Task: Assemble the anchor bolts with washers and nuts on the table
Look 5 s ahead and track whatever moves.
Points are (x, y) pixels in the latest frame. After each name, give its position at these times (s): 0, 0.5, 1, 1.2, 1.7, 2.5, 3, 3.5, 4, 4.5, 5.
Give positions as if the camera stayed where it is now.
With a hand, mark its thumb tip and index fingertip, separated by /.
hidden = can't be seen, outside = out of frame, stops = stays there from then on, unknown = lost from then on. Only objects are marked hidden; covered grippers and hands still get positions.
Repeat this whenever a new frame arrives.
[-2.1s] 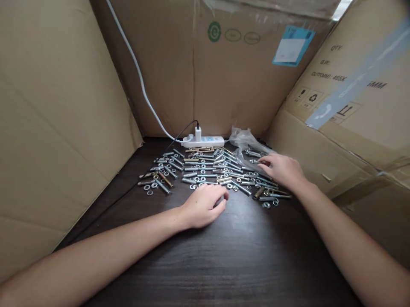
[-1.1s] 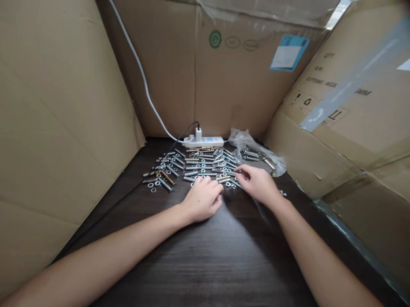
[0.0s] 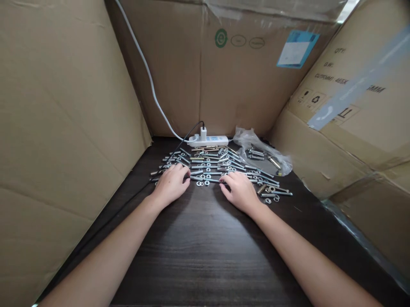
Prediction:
silver threaded bolt: (215, 181) (215, 182) (213, 185) (214, 185) (215, 184) (213, 188) (213, 190) (212, 192) (217, 188) stops
silver anchor sleeve: (195, 179) (196, 178) (198, 178) (198, 178) (205, 176) (208, 183) (209, 186) (210, 190) (219, 191) stops
left hand: (189, 179)/(190, 178) (190, 180)/(190, 180) (191, 179)/(193, 179) (192, 179)/(194, 179) (197, 180)/(201, 176) (205, 179)/(204, 182) (206, 180)/(202, 186) (208, 182)/(206, 189) (200, 181)/(202, 183) (202, 184)/(200, 183) (201, 184)/(200, 183)
right hand: (222, 185)/(220, 182) (221, 185)/(220, 185) (221, 190)/(217, 186) (222, 191)/(217, 185) (220, 188)/(218, 188) (215, 191)/(213, 191) (215, 194)/(211, 193) (213, 197)/(208, 190) (218, 191)/(215, 189) stops

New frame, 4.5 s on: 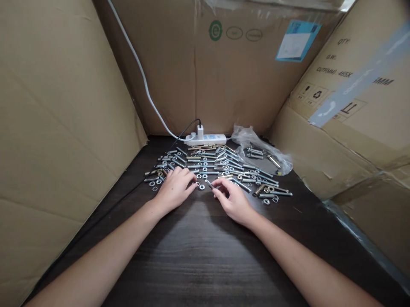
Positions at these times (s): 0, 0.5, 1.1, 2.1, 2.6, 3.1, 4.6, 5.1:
silver flat washer: (197, 183) (194, 183) (193, 181) (193, 183) (195, 184) (199, 184) (206, 182) (207, 185)
left hand: (198, 184)/(196, 183) (196, 185)/(196, 183) (194, 185)/(194, 182) (195, 185)/(193, 184) (195, 187)/(195, 185) (197, 188)/(202, 186) (202, 184)/(207, 184) (203, 186)/(206, 186)

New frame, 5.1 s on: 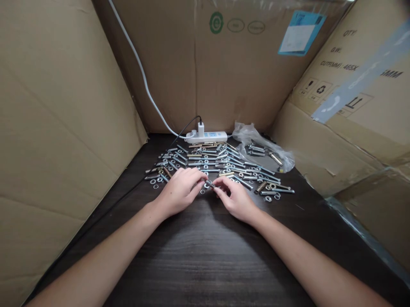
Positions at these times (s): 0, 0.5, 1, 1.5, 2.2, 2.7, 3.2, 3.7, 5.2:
silver anchor sleeve: (217, 189) (223, 192) (227, 187) stops
silver flat washer: (208, 182) (211, 187) (218, 185) stops
split lock washer: (202, 192) (202, 192) (202, 192) (203, 192) (200, 191) (203, 188) (209, 187) (213, 186) (217, 187)
left hand: (204, 183)/(207, 183) (207, 189)/(210, 189) (203, 190)/(201, 190) (203, 192)/(202, 194) (202, 195)/(201, 193) (202, 190)/(202, 193) (207, 187)/(208, 190) (208, 188)/(213, 189) (208, 190)/(210, 185)

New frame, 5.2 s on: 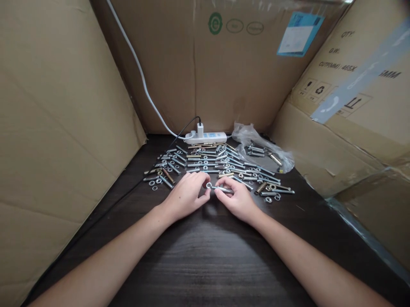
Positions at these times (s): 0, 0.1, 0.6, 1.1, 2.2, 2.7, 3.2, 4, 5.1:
left hand: (208, 191)/(210, 186) (208, 191)/(210, 186) (211, 195)/(215, 194) (213, 191)/(213, 192) (213, 192)/(210, 196) (213, 196)/(215, 187) (213, 196)/(215, 185) (212, 191)/(212, 195) (212, 195)/(217, 189)

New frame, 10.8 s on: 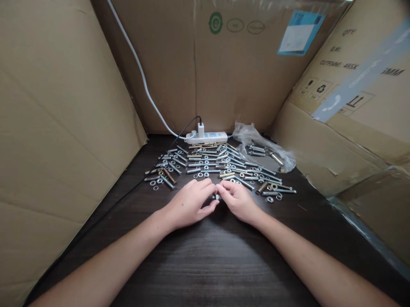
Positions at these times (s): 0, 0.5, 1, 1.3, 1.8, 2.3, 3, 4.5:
silver threaded bolt: (220, 197) (220, 197) (220, 199) (219, 198) (220, 198) (220, 197) (218, 188) (255, 156)
silver anchor sleeve: hidden hidden hidden hidden hidden hidden (226, 191) (259, 157)
silver hex nut: (217, 197) (217, 197) (217, 199) (218, 198) (217, 198) (218, 198) (213, 187) (251, 154)
left hand: (216, 202)/(216, 199) (219, 203)/(214, 204) (217, 204)/(219, 201) (218, 204)/(217, 201) (217, 204)/(219, 202) (219, 203)/(216, 203) (211, 191)/(213, 187) (197, 185)/(202, 188)
right hand: (217, 187)/(222, 198) (218, 189)/(225, 200) (218, 188)/(223, 200) (218, 187)/(222, 199) (217, 186)/(225, 198) (219, 186)/(226, 199) (218, 191)/(214, 191) (273, 180)/(271, 182)

